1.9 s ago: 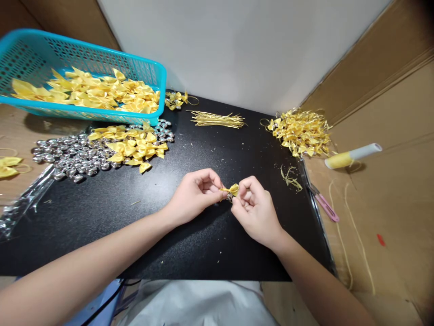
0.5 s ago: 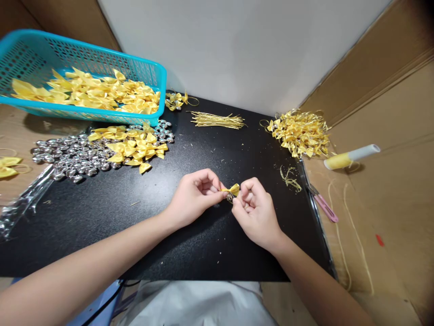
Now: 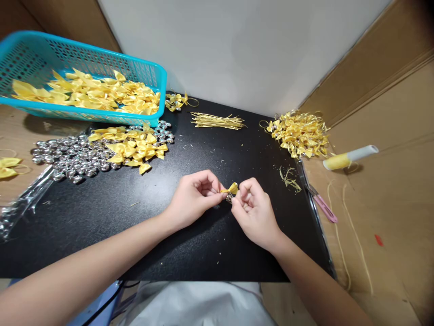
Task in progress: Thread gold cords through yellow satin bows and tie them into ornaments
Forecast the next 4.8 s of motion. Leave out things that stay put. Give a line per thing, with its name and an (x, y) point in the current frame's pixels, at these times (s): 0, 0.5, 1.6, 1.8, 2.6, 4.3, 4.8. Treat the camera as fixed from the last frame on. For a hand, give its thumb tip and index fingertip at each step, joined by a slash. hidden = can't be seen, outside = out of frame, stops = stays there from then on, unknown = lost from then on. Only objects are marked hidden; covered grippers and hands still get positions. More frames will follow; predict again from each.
yellow satin bow with silver bell: (231, 190) (232, 189) (255, 214) (260, 216) (263, 242) (237, 214) (237, 218)
long thin gold thread: hidden hidden (316, 186) (339, 157) (335, 182) hidden hidden
left hand: (174, 198)/(161, 196) (170, 197)/(159, 199) (168, 202)/(166, 207) (171, 204)/(168, 204) (182, 217)/(181, 206) (180, 211)/(186, 209) (180, 213)/(183, 211)
right hand: (178, 205)/(186, 203) (177, 200)/(187, 195) (283, 77)/(269, 93) (304, 57)/(300, 66) (243, 81)/(247, 83) unknown

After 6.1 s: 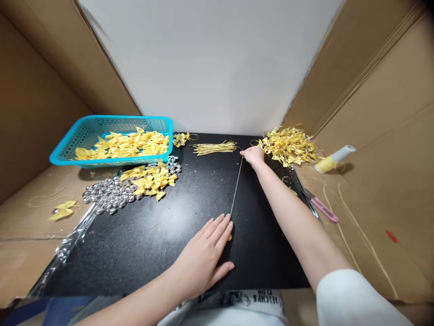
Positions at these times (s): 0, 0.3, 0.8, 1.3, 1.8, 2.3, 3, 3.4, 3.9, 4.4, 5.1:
long thin gold thread: (237, 185) (238, 190) (242, 206) stops
short gold cord: hidden hidden hidden hidden (226, 162) (233, 181) (231, 190) (236, 189) (240, 183) (236, 182) (231, 181)
left hand: (175, 265)/(178, 230) (184, 276)/(178, 235) (185, 272)/(183, 237) (180, 272)/(186, 238) (150, 172)/(153, 163) (163, 184)/(157, 191) (161, 192)/(161, 193) (159, 189)/(160, 193) (158, 186)/(162, 189) (164, 184)/(168, 187) (163, 184)/(161, 183)
right hand: (184, 155)/(187, 156) (185, 149)/(189, 149) (181, 152)/(181, 151) (184, 145)/(180, 147) (179, 167)/(178, 169) (175, 187)/(168, 183) (168, 194)/(165, 191) (173, 187)/(173, 189) (184, 182)/(181, 185) (172, 188)/(174, 187) (171, 189)/(179, 188)

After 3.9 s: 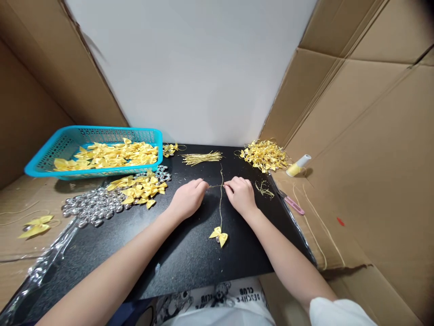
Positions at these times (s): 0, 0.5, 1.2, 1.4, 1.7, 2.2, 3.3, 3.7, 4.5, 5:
short gold cord: (216, 186) (212, 184) (208, 183) (207, 184) (207, 184) (208, 186) (212, 188) (218, 191) (214, 194) (215, 194)
left hand: (148, 192)/(151, 195) (153, 189)/(156, 193) (153, 189)/(151, 189) (152, 189)/(147, 189) (154, 191)/(146, 193) (157, 194)/(146, 195) (158, 196)/(148, 197) (162, 198)/(160, 196) stops
right hand: (170, 188)/(168, 191) (160, 192)/(162, 193) stops

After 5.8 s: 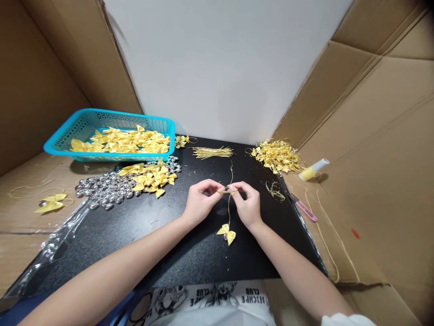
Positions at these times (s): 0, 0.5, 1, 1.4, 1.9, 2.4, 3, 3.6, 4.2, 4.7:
short gold cord: (227, 189) (228, 197) (234, 253) (235, 247) (242, 242) (233, 245) (229, 250) (227, 245) (229, 251) (228, 247)
left hand: (168, 192)/(168, 195) (172, 205)/(169, 205) (173, 235)/(169, 226) (171, 244)/(170, 237) (178, 238)/(178, 238) (182, 230)/(176, 237) (181, 234)/(176, 241) (182, 240)/(176, 241) (178, 242)/(171, 251) (180, 240)/(172, 252)
right hand: (176, 189)/(171, 192) (178, 200)/(177, 205) (183, 250)/(181, 258) (181, 245)/(180, 251) (187, 242)/(187, 249) (185, 242)/(182, 247) (187, 239)/(183, 244) stops

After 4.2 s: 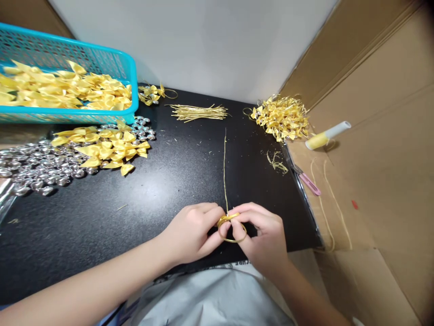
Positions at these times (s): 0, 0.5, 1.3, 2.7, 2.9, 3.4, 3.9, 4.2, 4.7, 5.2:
yellow satin bow with silver bell: (229, 218) (228, 215) (229, 216) (228, 202) (225, 189) (225, 183) (223, 179) (223, 172) (253, 192) (254, 200)
long thin gold thread: (224, 170) (224, 170) (224, 170) (233, 161) (247, 209) (277, 195) (268, 191) (257, 204) (254, 201) (263, 171)
short gold cord: (233, 238) (233, 234) (232, 236) (231, 190) (223, 169) (219, 167) (213, 164) (211, 158) (212, 177) (227, 191)
left hand: (171, 227)/(161, 235) (173, 224)/(163, 237) (172, 226)/(162, 236) (164, 208)/(163, 222) (156, 196)/(156, 209) (153, 191)/(152, 202) (154, 187)/(150, 193) (154, 180)/(144, 187) (147, 198)/(134, 212) (172, 201)/(157, 214)
right hand: (179, 223)/(174, 232) (180, 221)/(174, 230) (179, 222)/(174, 232) (171, 212)/(166, 220) (196, 238)/(189, 247) (308, 229)/(301, 229) (292, 219)/(287, 222) (252, 241)/(248, 248) (197, 201)/(194, 205) (208, 144)/(204, 149)

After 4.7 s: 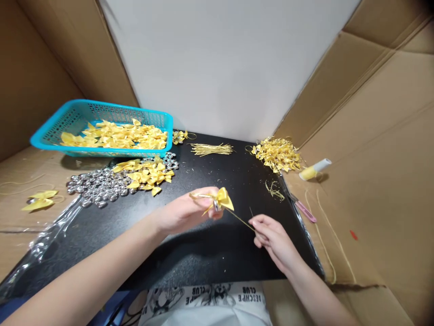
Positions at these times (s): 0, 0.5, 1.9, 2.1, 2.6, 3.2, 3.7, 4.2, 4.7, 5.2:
yellow satin bow with silver bell: (219, 201) (231, 214) (218, 206) (218, 206) (215, 210) (214, 213) (214, 212) (214, 214) (216, 215) (219, 214)
long thin gold thread: (244, 223) (251, 198) (223, 220) (223, 222) (222, 219) (221, 212) (222, 212) (222, 213) (222, 212) hidden
short gold cord: (202, 196) (217, 210) (206, 203) (206, 202) (202, 204) (199, 207) (199, 208) (201, 208) (203, 209) (208, 209)
left hand: (164, 205)/(154, 218) (178, 214)/(167, 227) (174, 209)/(167, 221) (174, 209)/(167, 220) (172, 213)/(163, 222) (173, 218)/(162, 225) (177, 212)/(162, 226) (174, 218)/(163, 227) (174, 221)/(163, 229) (178, 219)/(168, 230)
right hand: (198, 221)/(196, 227) (205, 176)/(203, 179) (188, 214)/(187, 224) (187, 213)/(186, 223) (184, 215)/(186, 225) (186, 215)/(189, 227) (188, 216)/(190, 228) (188, 216)/(192, 229) (185, 216)/(190, 229) (181, 216)/(179, 228)

